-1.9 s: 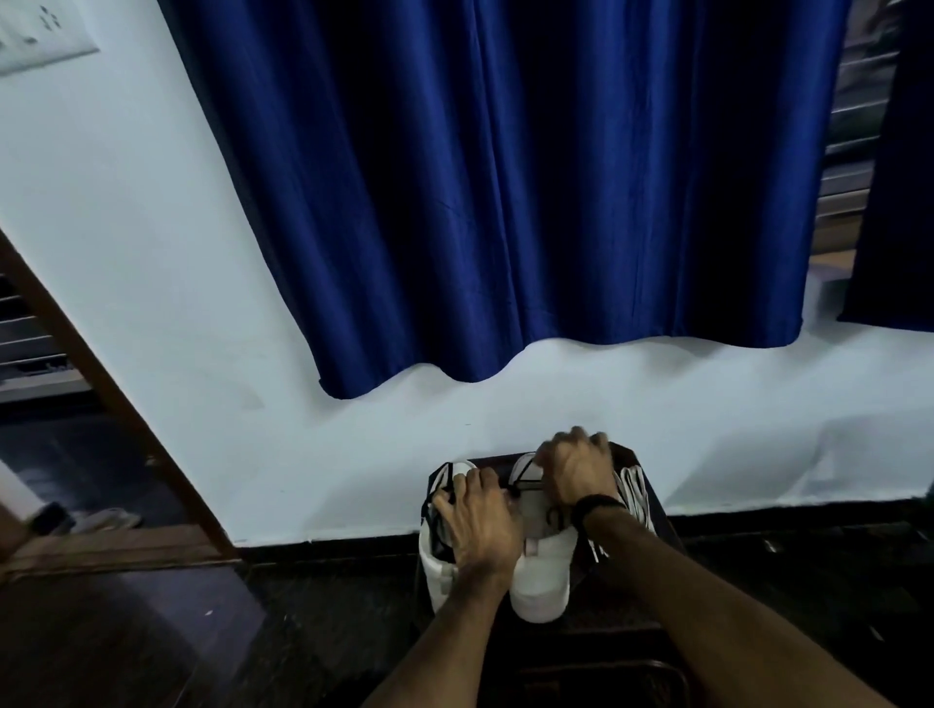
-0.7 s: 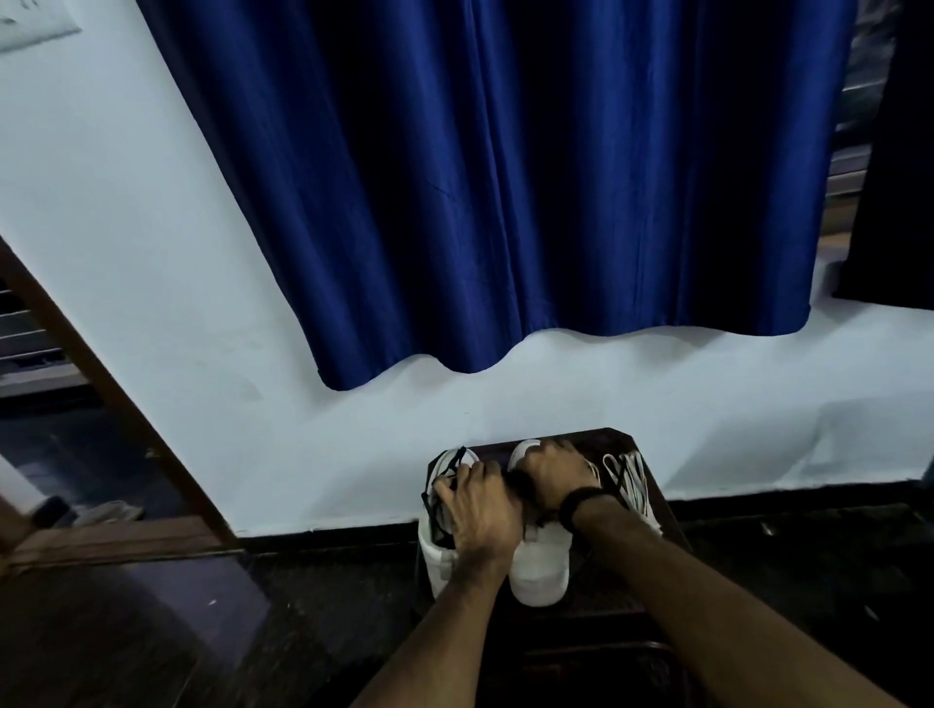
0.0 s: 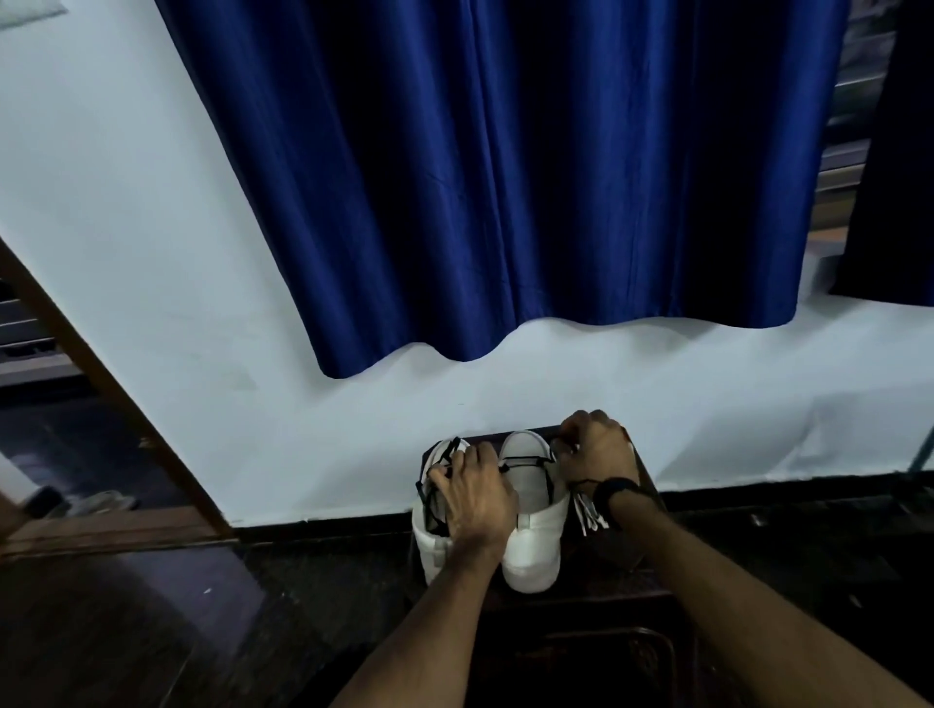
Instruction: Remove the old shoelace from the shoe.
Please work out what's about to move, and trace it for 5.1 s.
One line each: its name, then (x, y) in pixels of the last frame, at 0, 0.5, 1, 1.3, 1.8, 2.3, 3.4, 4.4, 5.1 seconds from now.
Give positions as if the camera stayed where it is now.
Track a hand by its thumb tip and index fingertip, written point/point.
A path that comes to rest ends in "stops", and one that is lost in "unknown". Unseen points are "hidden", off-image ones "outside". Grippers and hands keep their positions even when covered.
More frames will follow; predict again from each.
black shoelace: (534, 461) (545, 467) (532, 448) (544, 449) (564, 457) (515, 406) (521, 451) (514, 409) (504, 411)
left hand: (499, 496)/(496, 476) (537, 470)/(541, 446) (498, 434)/(509, 436) (522, 431)/(533, 440) (535, 457)/(555, 432) (459, 349)/(469, 338) (537, 403)/(532, 416) (488, 370)/(494, 373) (489, 348)/(504, 348)
right hand: (557, 448)/(560, 438) (549, 469)/(586, 446) (549, 482)/(557, 482) (547, 494)/(549, 484) (547, 491)/(547, 479) (550, 492)/(552, 474) (556, 495)/(555, 475) (556, 490)/(558, 471) (557, 485)/(554, 476)

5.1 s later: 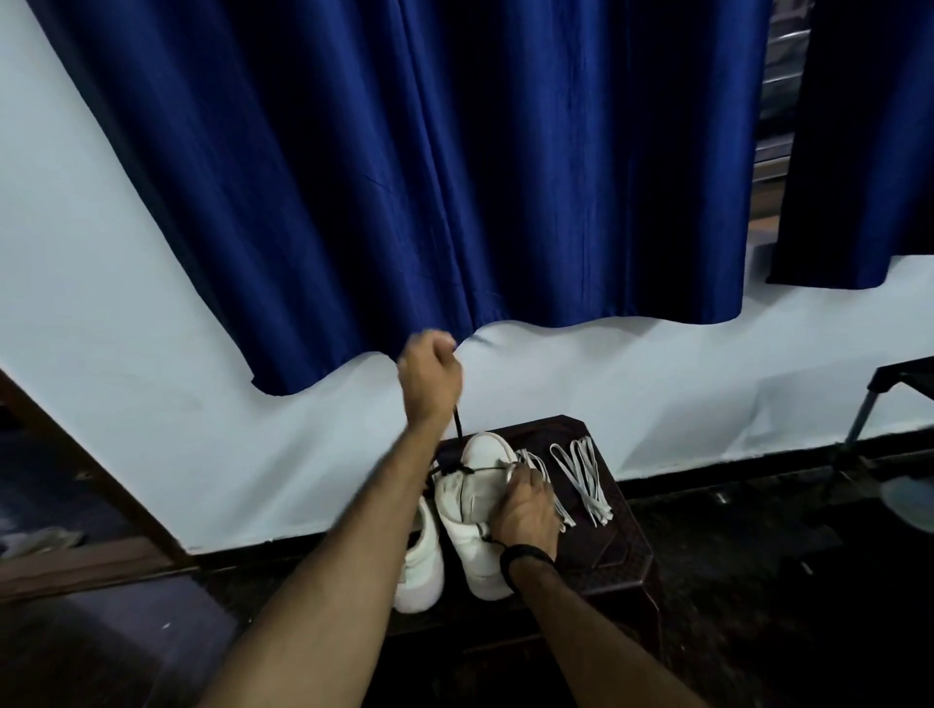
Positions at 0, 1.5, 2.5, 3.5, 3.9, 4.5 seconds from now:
black shoelace: (457, 418) (458, 403) (461, 427) (439, 385) (415, 374) (395, 397)
white sneaker: (477, 521) (494, 523) (491, 535) (485, 524) (486, 515) (486, 515)
left hand: (438, 354)/(454, 354) (465, 429)/(468, 448) (469, 461)/(471, 465) (381, 281)/(404, 267) (383, 283)/(408, 280) (371, 414)/(398, 380)
right hand: (516, 488)/(513, 479) (484, 438)/(484, 407) (464, 372)/(457, 389) (468, 475)/(471, 464) (421, 383)/(396, 397) (361, 322)/(339, 345)

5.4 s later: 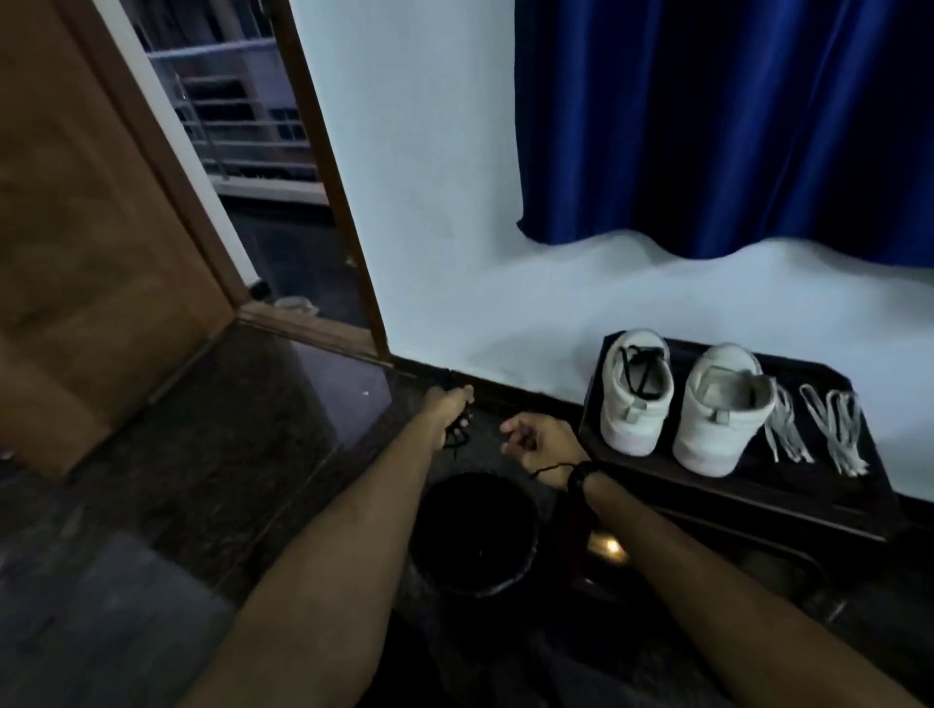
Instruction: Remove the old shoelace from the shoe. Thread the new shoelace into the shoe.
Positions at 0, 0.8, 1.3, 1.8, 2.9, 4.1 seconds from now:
left hand: (470, 392)/(472, 406) (476, 500)/(466, 508) (568, 359)/(578, 352) (619, 366)/(610, 354) (631, 378)/(634, 367) (635, 361)/(645, 361)
right hand: (505, 446)/(503, 436) (496, 515)/(494, 499) (596, 371)/(577, 350) (675, 376)/(683, 371) (667, 379)/(675, 366) (673, 372)/(664, 364)

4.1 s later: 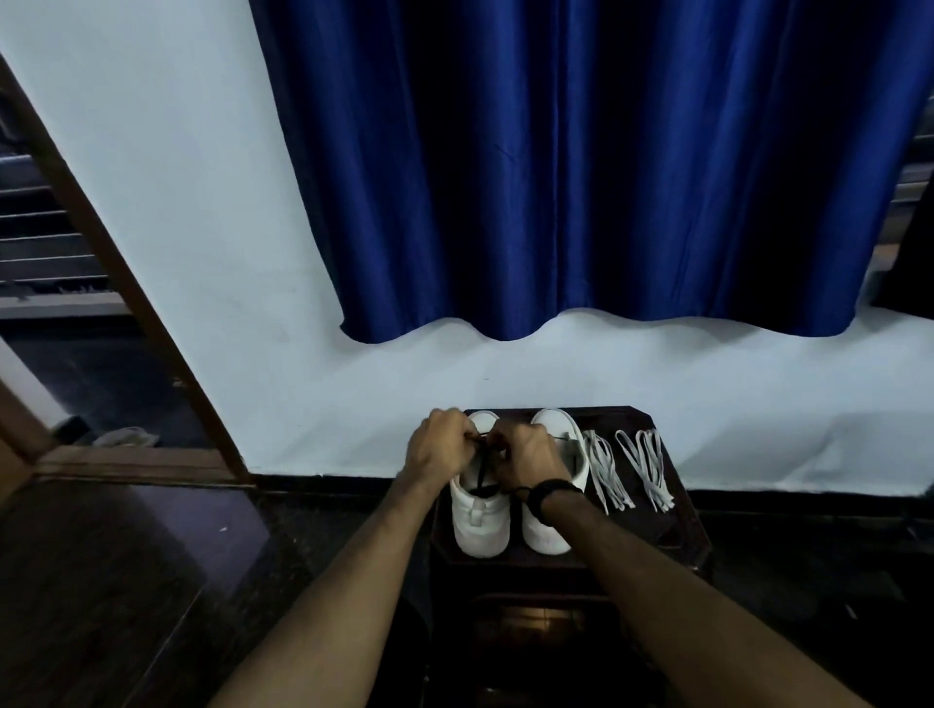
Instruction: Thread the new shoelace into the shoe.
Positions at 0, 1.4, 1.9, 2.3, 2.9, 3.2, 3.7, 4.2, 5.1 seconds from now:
black shoelace: (483, 453) (493, 437) (483, 430) (486, 410) (522, 390) (550, 391) (488, 437) (485, 433) (448, 442)
left hand: (466, 447)/(477, 443) (495, 433)/(482, 440) (491, 380)/(492, 396) (482, 396)/(504, 389) (466, 484)/(475, 445) (485, 458)/(482, 452) (481, 432)/(484, 435) (469, 410)/(470, 427) (428, 368)/(436, 368)
right hand: (499, 452)/(492, 444) (501, 459)/(508, 432) (506, 465)/(502, 437) (461, 438)/(475, 453) (546, 310)/(539, 349) (533, 387)/(562, 381) (510, 462)/(507, 448) (513, 454)/(519, 447) (514, 448)/(522, 441)

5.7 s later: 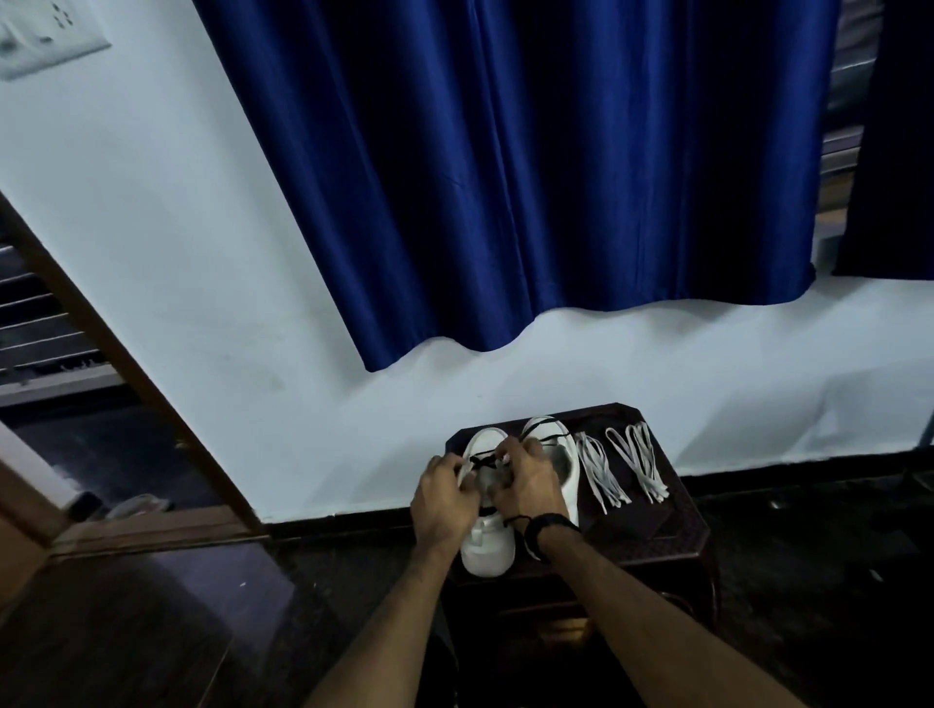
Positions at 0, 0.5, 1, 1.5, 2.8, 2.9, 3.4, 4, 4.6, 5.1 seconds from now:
black shoelace: (486, 460) (472, 467) (469, 465) (483, 440) (496, 450) (494, 451) (486, 455) (469, 429) (483, 459) (474, 430)
left hand: (472, 475)/(467, 467) (455, 473)/(460, 469) (453, 480)/(458, 472) (452, 476)/(457, 470) (466, 489)/(464, 452) (470, 478)/(476, 457) (479, 445)/(484, 452) (450, 400)/(452, 402) (456, 455)/(472, 455) (457, 410)/(454, 406)
right hand: (500, 480)/(500, 457) (476, 461)/(476, 460) (491, 488)/(487, 480) (512, 417)/(513, 418) (530, 385)/(552, 362) (503, 437)/(505, 422) (502, 474)/(505, 467) (505, 486)/(511, 475) stops

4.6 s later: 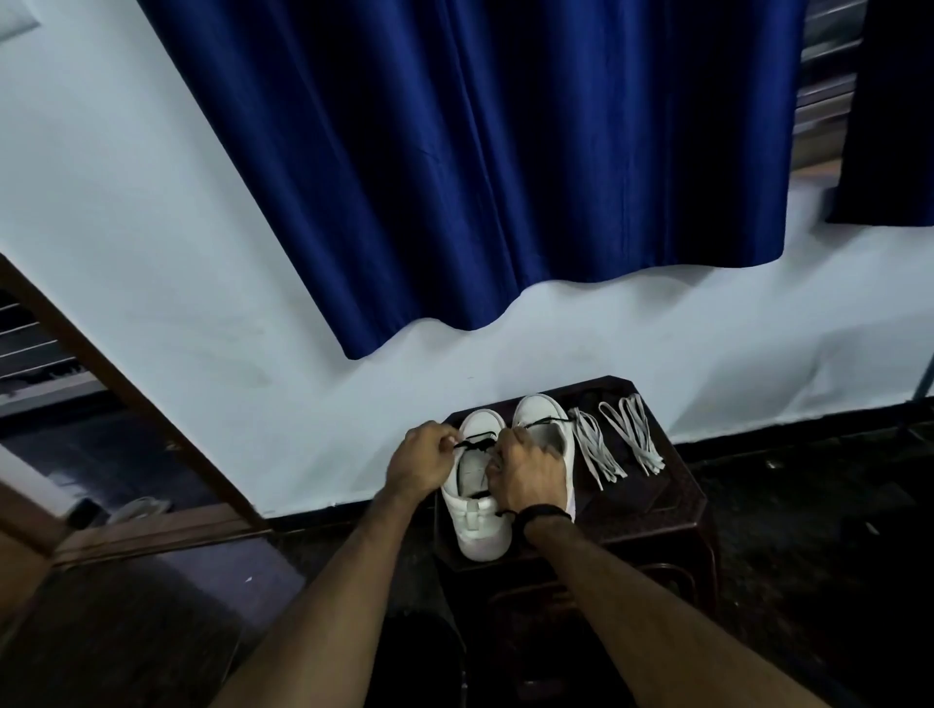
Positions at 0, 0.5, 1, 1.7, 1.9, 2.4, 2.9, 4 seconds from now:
black shoelace: (474, 442) (462, 414) (419, 417) (469, 451) (464, 451) (477, 433) (469, 415) (530, 399)
left hand: (446, 441)/(463, 440) (443, 396)/(440, 391) (391, 446)/(351, 467) (448, 462)/(457, 452) (446, 460)/(453, 457) (446, 453)/(453, 451) (445, 457)/(449, 448) (447, 462)/(442, 444)
right hand: (498, 459)/(502, 448) (498, 464)/(505, 451) (498, 470)/(503, 454) (480, 444)/(480, 441) (490, 458)/(491, 456) (486, 408)/(503, 396) (482, 388)/(481, 383) (543, 317)/(561, 317)

